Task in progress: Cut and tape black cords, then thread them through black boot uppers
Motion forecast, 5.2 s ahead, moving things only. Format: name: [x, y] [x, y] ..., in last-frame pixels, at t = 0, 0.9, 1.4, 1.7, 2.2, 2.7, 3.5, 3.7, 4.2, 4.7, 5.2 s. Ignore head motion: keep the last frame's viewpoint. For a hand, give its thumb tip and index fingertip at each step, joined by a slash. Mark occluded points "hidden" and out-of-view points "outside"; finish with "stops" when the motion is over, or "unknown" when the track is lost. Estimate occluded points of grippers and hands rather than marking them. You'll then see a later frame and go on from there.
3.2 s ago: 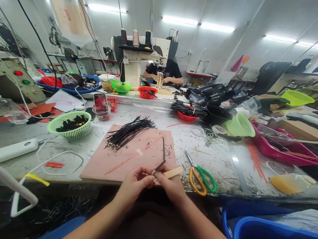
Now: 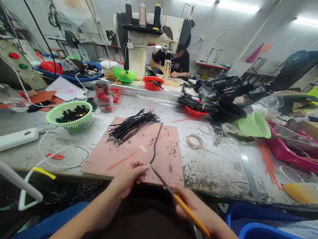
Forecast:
scissors with yellow and green handles: [178, 199] [167, 193] [158, 175] [172, 162] [187, 166] [144, 152] [142, 152] [141, 156] [172, 129] [168, 126] [167, 131]
black cord: [155, 144] [153, 144] [149, 140] [150, 137] [146, 130] hidden hidden hidden hidden hidden hidden
black cord: hidden hidden hidden hidden hidden hidden hidden hidden [133, 158] [136, 154] [141, 155]
left hand: [149, 166]/[145, 170] [144, 166]/[140, 168] [132, 160]/[129, 158] [132, 147]/[130, 145] [128, 141]/[130, 142] [130, 155]/[129, 151] [135, 165]/[137, 167] [136, 165]/[137, 169] [102, 178]/[102, 176] [107, 173]/[106, 177] [106, 177]/[107, 180]
right hand: [173, 207]/[164, 188] [164, 201]/[157, 192] [155, 182]/[152, 175] [173, 166]/[175, 157] [188, 168]/[188, 157] [143, 161]/[148, 145] [137, 164]/[146, 145] [137, 166]/[144, 148] [171, 135]/[172, 124] [169, 132]/[170, 123] [170, 134]/[172, 127]

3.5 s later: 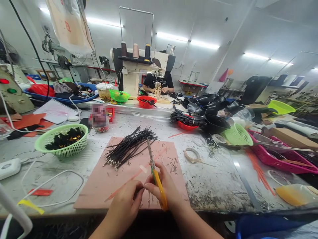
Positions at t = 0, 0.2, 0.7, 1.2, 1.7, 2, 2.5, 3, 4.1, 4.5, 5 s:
scissors with yellow and green handles: [156, 175] [156, 179] [174, 147] [169, 144] [168, 148] [169, 148] [183, 166] [204, 184] stops
roll of beige masking tape: [192, 155] [192, 155] [192, 155] [192, 155] [192, 155] [192, 155] [192, 155] [193, 153] [200, 201] [198, 201] [194, 197]
black cord: hidden hidden [136, 181] [138, 176] [144, 176] [145, 176] [142, 173] [164, 169] [176, 176] [177, 175] [179, 172]
left hand: [141, 189]/[143, 192] [143, 190]/[144, 194] [103, 212]/[102, 209] [109, 204]/[106, 210] [108, 209]/[108, 214] [108, 209]/[110, 213] [116, 202]/[113, 208] [150, 177]/[146, 183] [164, 190]/[159, 194] [164, 189]/[162, 195] [165, 191]/[164, 195]
right hand: [144, 188]/[150, 166] [145, 191]/[149, 169] [172, 152]/[171, 141] [169, 148]/[168, 139] [170, 150]/[171, 143] [170, 151]/[171, 143] [187, 168]/[185, 159] [193, 161]/[189, 159] [168, 194]/[171, 195] [172, 194]/[174, 189] [168, 192]/[173, 188]

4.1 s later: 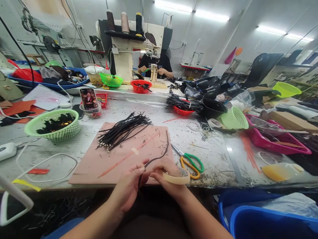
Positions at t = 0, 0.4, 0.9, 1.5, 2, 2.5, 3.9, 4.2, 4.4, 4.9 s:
scissors with yellow and green handles: [189, 163] [189, 163] [189, 163] [189, 163] [189, 163] [189, 163] [189, 163] [189, 163] [187, 158] [180, 169]
roll of beige masking tape: [176, 177] [170, 175] [169, 173] [171, 176] [173, 178] [172, 172] [188, 136] [190, 142] [193, 144] [193, 144]
black cord: [160, 157] [161, 155] [163, 153] [163, 154] [168, 165] [172, 170] [166, 139] [150, 142] stops
left hand: [147, 168]/[143, 172] [148, 168]/[145, 173] [148, 169]/[148, 173] [151, 173]/[145, 176] [153, 173]/[149, 177] [152, 173]/[149, 178] [148, 168]/[143, 175] [147, 169]/[144, 173] [147, 169]/[144, 173] [144, 169]/[142, 174]
right hand: [152, 172]/[155, 173] [154, 171]/[157, 168] [150, 170]/[157, 167] [151, 173]/[150, 173] [153, 174]/[150, 175] [152, 172]/[148, 175] [177, 143]/[178, 144] [187, 146]/[190, 146] [194, 168]/[190, 158] unknown

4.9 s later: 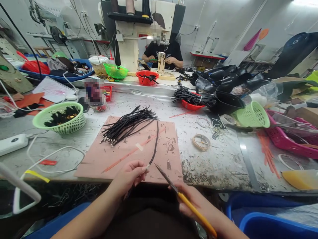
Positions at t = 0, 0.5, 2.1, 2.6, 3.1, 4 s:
scissors with yellow and green handles: [187, 173] [174, 198] [170, 135] [168, 126] [165, 124] [167, 128]
black cord: hidden hidden [132, 162] [132, 156] [133, 155] [139, 154]
left hand: [148, 167]/[145, 173] [147, 168]/[143, 173] [97, 185]/[97, 188] [100, 179]/[101, 179] [103, 177]/[104, 178] [102, 180]/[104, 184]

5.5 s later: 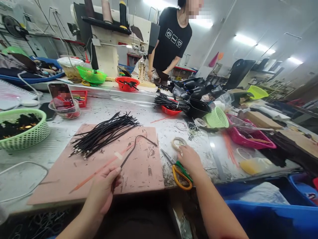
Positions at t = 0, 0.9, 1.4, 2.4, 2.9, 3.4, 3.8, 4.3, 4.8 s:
scissors with yellow and green handles: [179, 173] [179, 173] [179, 173] [179, 173] [179, 173] [179, 173] [179, 173] [179, 173] [173, 174]
roll of beige masking tape: [179, 144] [155, 176] [167, 179] [154, 180] [156, 177] [154, 174] [162, 155] [177, 147] [177, 147]
black cord: [136, 141] [150, 148] [146, 150] [145, 148] [152, 160] [151, 161] [148, 152] [129, 151] [123, 148]
left hand: [122, 168]/[119, 173] [132, 174]/[129, 174] [127, 171]/[124, 175] [131, 177]/[126, 184] [131, 180]/[130, 186] [133, 181]/[132, 187] [128, 177]/[125, 186] [129, 173]/[129, 178] [118, 174]/[117, 179]
right hand: [180, 154]/[178, 152] [142, 177]/[141, 174] [141, 171]/[143, 175] [132, 177]/[128, 173] [133, 178]/[130, 179] [132, 178]/[133, 180] [148, 160]/[144, 163] [179, 156]/[180, 154] [185, 178]/[178, 163]

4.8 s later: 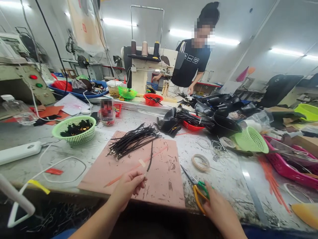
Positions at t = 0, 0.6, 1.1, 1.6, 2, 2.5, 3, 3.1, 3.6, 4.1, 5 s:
scissors with yellow and green handles: [198, 190] [130, 200] [114, 175] [125, 182] [151, 168] [148, 164] stops
black cord: [152, 154] [128, 152] hidden hidden hidden hidden hidden hidden hidden hidden hidden
black cord: hidden [103, 193] [95, 183] [90, 179] [126, 165] [156, 153] stops
black boot upper: [169, 124] [169, 124] [169, 124] [169, 124] [169, 124] [169, 124] [169, 124] [169, 124] [170, 106] [172, 187] [191, 200]
left hand: [147, 176]/[145, 181] [121, 164]/[121, 169] [110, 153]/[109, 157] [114, 140]/[114, 144] [176, 149]/[176, 149] [85, 124]/[82, 125] [73, 115]/[75, 116] [96, 118]/[96, 117] [157, 162]/[158, 154] [167, 152]/[176, 160] [189, 179]/[187, 180]
right hand: [209, 201]/[202, 182] [140, 199]/[136, 190] [123, 179]/[124, 175] [135, 188]/[130, 177] [151, 176]/[148, 171] unknown

